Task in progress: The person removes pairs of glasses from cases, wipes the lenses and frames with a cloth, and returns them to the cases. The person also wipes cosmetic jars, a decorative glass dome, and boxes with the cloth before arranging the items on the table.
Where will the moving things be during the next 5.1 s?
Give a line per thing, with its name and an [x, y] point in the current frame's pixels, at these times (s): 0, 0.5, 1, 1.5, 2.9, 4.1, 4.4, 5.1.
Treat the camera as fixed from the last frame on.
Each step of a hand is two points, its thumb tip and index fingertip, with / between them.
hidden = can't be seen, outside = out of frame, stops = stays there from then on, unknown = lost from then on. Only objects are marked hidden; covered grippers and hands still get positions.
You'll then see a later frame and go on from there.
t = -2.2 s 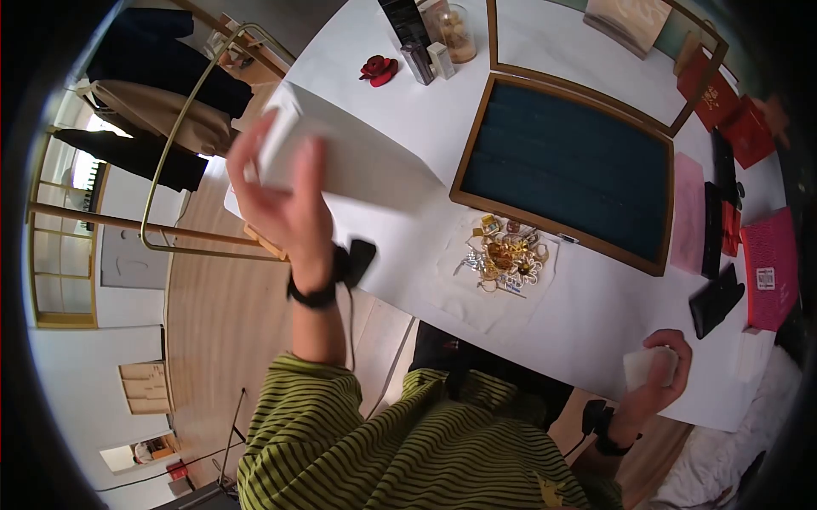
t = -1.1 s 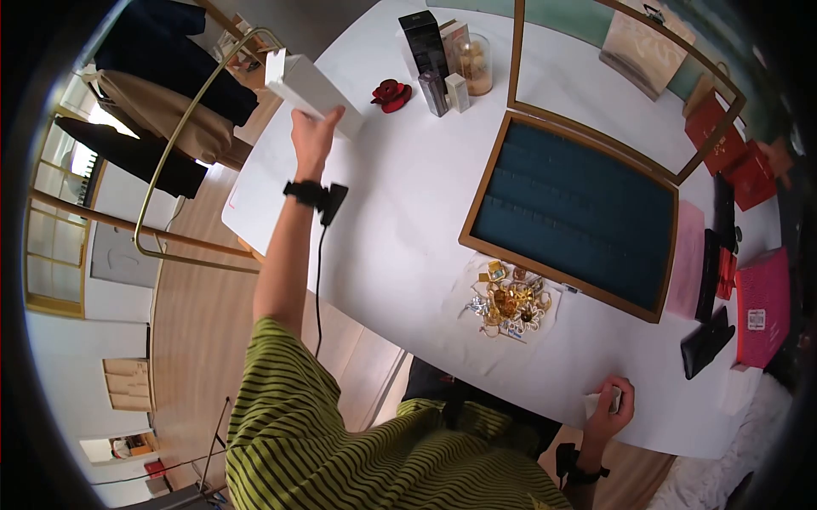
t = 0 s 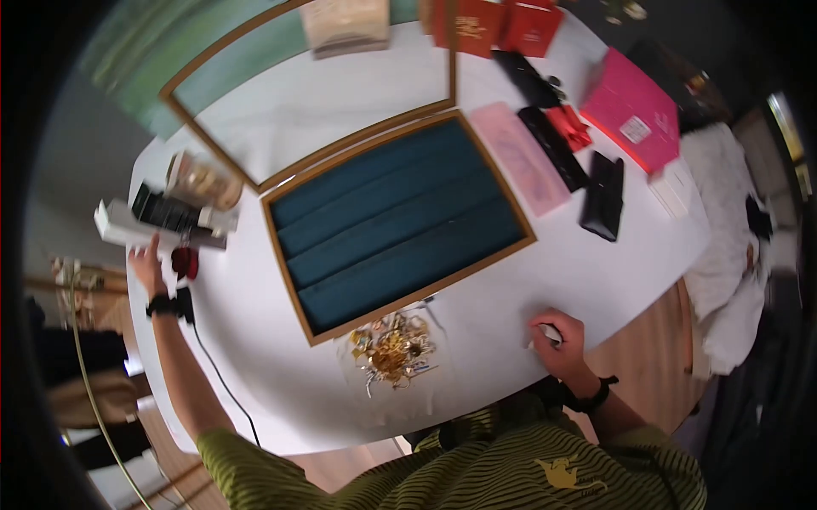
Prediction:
tall black carton with gold logo: [166, 212] [166, 212] [166, 212] [168, 205] [534, 360] [528, 353] [527, 359] [517, 405]
small white wiping cloth: [549, 335] [554, 333] [544, 341] [545, 345] [596, 388] [566, 383] [557, 393] [570, 393]
left hand: [155, 235]/[137, 243] [234, 380]/[222, 367] [181, 296]/[161, 290] [165, 197]/[140, 186] [535, 397]/[510, 342] [539, 386]/[526, 320] [539, 385]/[527, 325] [532, 436]/[516, 371]
right hand: [538, 325]/[538, 322] [541, 331]/[539, 324] [539, 327]/[536, 323] [542, 327]/[537, 323] [571, 444]/[583, 337] [578, 386]/[551, 339] [571, 379]/[539, 345] [561, 409]/[524, 386]

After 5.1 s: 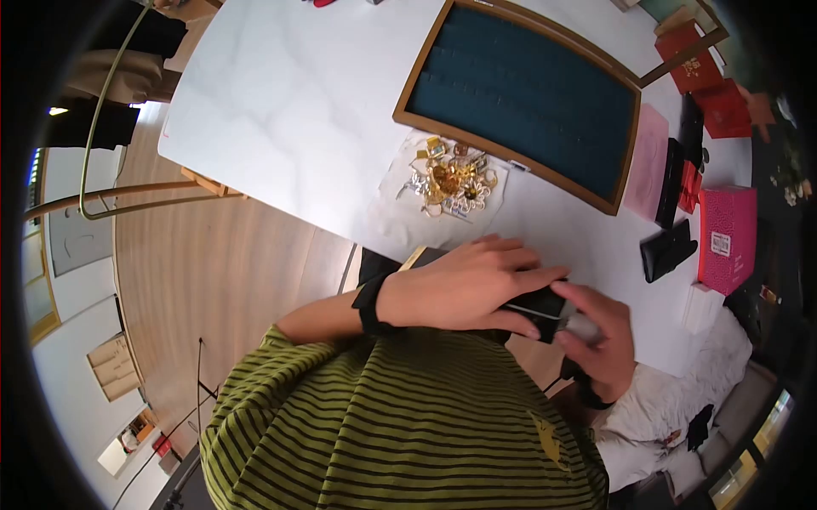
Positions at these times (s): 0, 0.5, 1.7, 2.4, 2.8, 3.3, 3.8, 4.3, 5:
tall black carton with gold logo: [523, 306] [517, 314] [510, 305] [515, 294] [573, 324] [599, 306] [603, 312] [603, 314] [592, 317]
small white wiping cloth: [582, 328] [565, 334] [555, 325] [563, 315] [639, 328] [614, 347] [630, 353] stops
left hand: [528, 336]/[565, 269] [518, 340]/[552, 283] [508, 330]/[538, 274] [506, 316]/[536, 261] [552, 350]/[597, 305] [574, 323]/[605, 286] [571, 334]/[597, 312] [566, 339]/[594, 290] [552, 344]/[575, 301]
right hand: [559, 337]/[559, 288] [540, 342]/[546, 298] [534, 334]/[551, 279] [546, 318]/[556, 271] [618, 300]/[623, 292] [583, 329]/[605, 311] [605, 325]/[626, 333] [624, 319]/[638, 304] [608, 331]/[617, 308]

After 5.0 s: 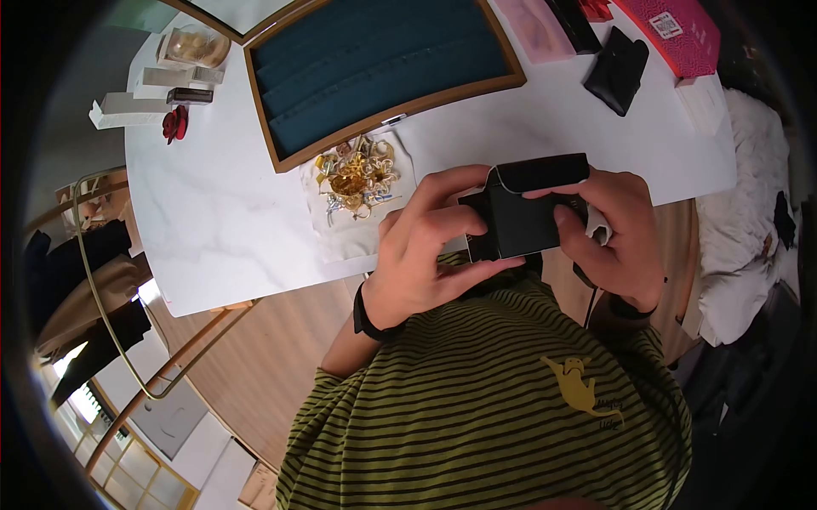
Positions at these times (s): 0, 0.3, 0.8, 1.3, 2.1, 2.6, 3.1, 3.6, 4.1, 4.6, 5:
tall black carton with gold logo: [523, 217] [529, 217] [519, 210] [514, 206] [516, 205] [514, 207] [505, 191] [507, 192] [506, 174] [502, 171] [524, 196]
small white wiping cloth: [597, 227] [601, 227] [611, 229] [607, 258] [599, 205] [594, 212] [590, 204] [597, 216] [600, 205] [593, 212] [622, 177]
left hand: [512, 268]/[476, 219] [517, 263]/[480, 215] [511, 249]/[474, 200] [492, 232]/[463, 182] [492, 235]/[469, 182] [490, 242]/[529, 198] [501, 220]/[481, 139] [511, 234]/[452, 179] [512, 226]/[458, 164] [506, 220]/[451, 157] [520, 245]/[487, 173]
right hand: [561, 217]/[538, 188] [550, 236]/[544, 193] [563, 246]/[560, 215] [562, 264]/[529, 241] [551, 214]/[545, 179] [538, 278]/[523, 134] [524, 229]/[532, 113] [532, 239]/[532, 185] [530, 207]/[535, 173] [523, 214]/[522, 185] [551, 161]/[573, 125]

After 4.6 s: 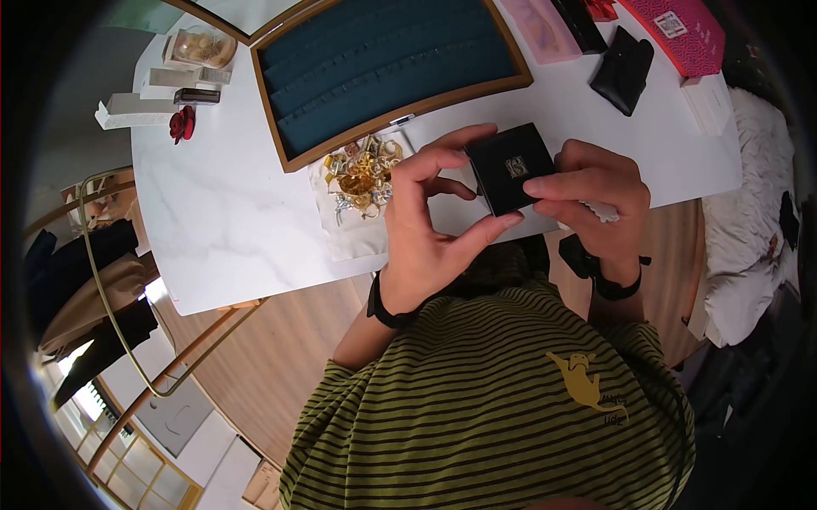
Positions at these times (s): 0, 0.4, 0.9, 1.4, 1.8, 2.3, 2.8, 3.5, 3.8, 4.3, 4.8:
tall black carton with gold logo: [511, 171] [533, 195] [546, 215] [533, 202] [539, 214] [528, 218] [532, 211] [520, 199] [521, 198] [522, 201] [526, 192]
small white wiping cloth: [600, 212] [629, 177] [638, 200] [605, 199] [612, 212] [611, 196] [616, 205] [583, 213] [597, 177] [593, 193] [608, 208]
left hand: [514, 219]/[461, 157] [528, 244]/[496, 172] [531, 255]/[528, 186] [505, 240]/[519, 155] [517, 249]/[529, 173] [520, 246]/[460, 176] [504, 234]/[483, 168] [505, 236]/[504, 189] [497, 238]/[484, 157] [504, 223]/[479, 145] [494, 194]/[500, 149]
right hand: [531, 214]/[531, 185] [559, 161]/[580, 125] [584, 194]/[568, 190] [548, 239]/[544, 195] [554, 267]/[555, 186] [586, 233]/[568, 167] [570, 240]/[557, 168] [565, 221]/[535, 127] [551, 195]/[544, 107] [553, 203]/[532, 130] [547, 233]/[534, 178]

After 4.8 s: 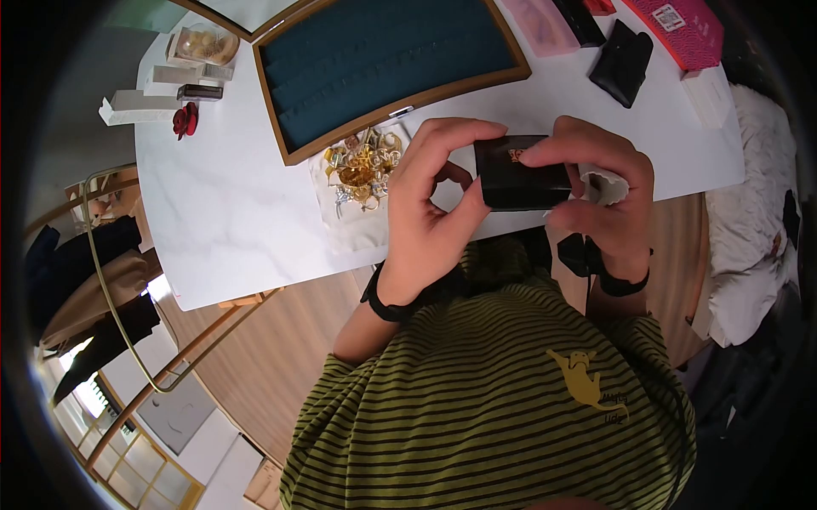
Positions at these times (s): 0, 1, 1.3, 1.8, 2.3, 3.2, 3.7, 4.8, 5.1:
tall black carton with gold logo: [521, 173] [522, 130] [527, 133] [529, 132] [441, 213] [202, 201] [184, 157] [161, 123] [161, 123]
small white wiping cloth: [604, 186] [593, 182] [592, 178] [601, 159] [612, 180] [525, 176] stops
left hand: [489, 178]/[494, 132] [516, 181]/[496, 102] [520, 181]/[516, 146] [520, 182]/[519, 146] [462, 266]/[445, 228] [188, 215]/[153, 240] [197, 157]/[186, 164] [157, 88]/[143, 85] [203, 37]/[181, 34]
right hand: [543, 214]/[527, 156] [540, 168]/[527, 135] [537, 174]/[531, 148] [601, 137]/[593, 98] [613, 139]/[612, 127] [511, 168]/[503, 168] stops

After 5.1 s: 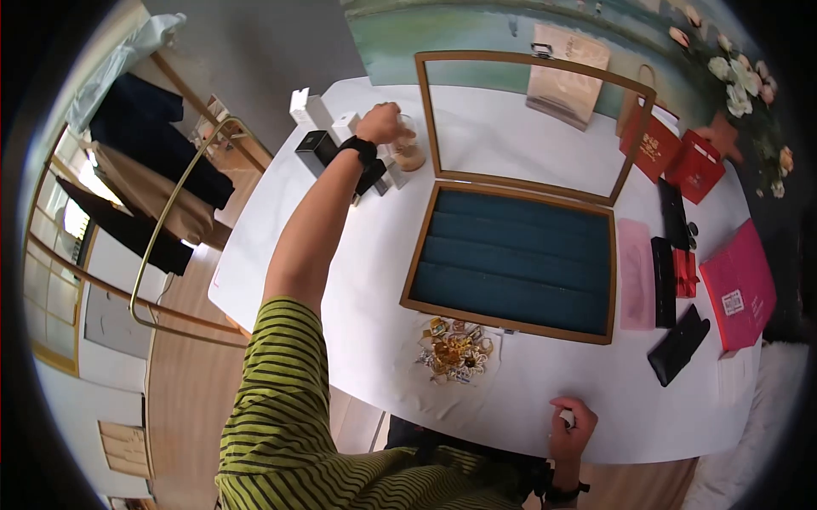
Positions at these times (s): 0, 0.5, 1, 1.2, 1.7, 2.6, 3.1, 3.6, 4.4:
small white wiping cloth: [567, 418] [568, 417] [595, 422] [683, 394] [680, 352] [666, 282] [586, 334] [695, 306] [624, 309]
glass dome with dried flowers and cork base: [406, 144] [393, 123] [391, 163] [515, 274] [571, 293] [574, 302] [551, 258] [599, 313] [550, 259]
left hand: [411, 136]/[396, 113] [401, 124]/[383, 93] [383, 202]/[332, 98] [496, 369]/[450, 155] [552, 231]/[587, 216] [498, 190]/[575, 210] [481, 183]/[551, 178] [592, 367]/[610, 243] [381, 232]/[569, 171]
right hand: [560, 409]/[556, 403] [561, 407]/[556, 404] [611, 394]/[588, 391] [732, 436]/[654, 364] [669, 259]/[639, 285] [674, 246]/[679, 236] [600, 312]/[589, 319] [710, 291]/[703, 252] [649, 297]/[620, 295]

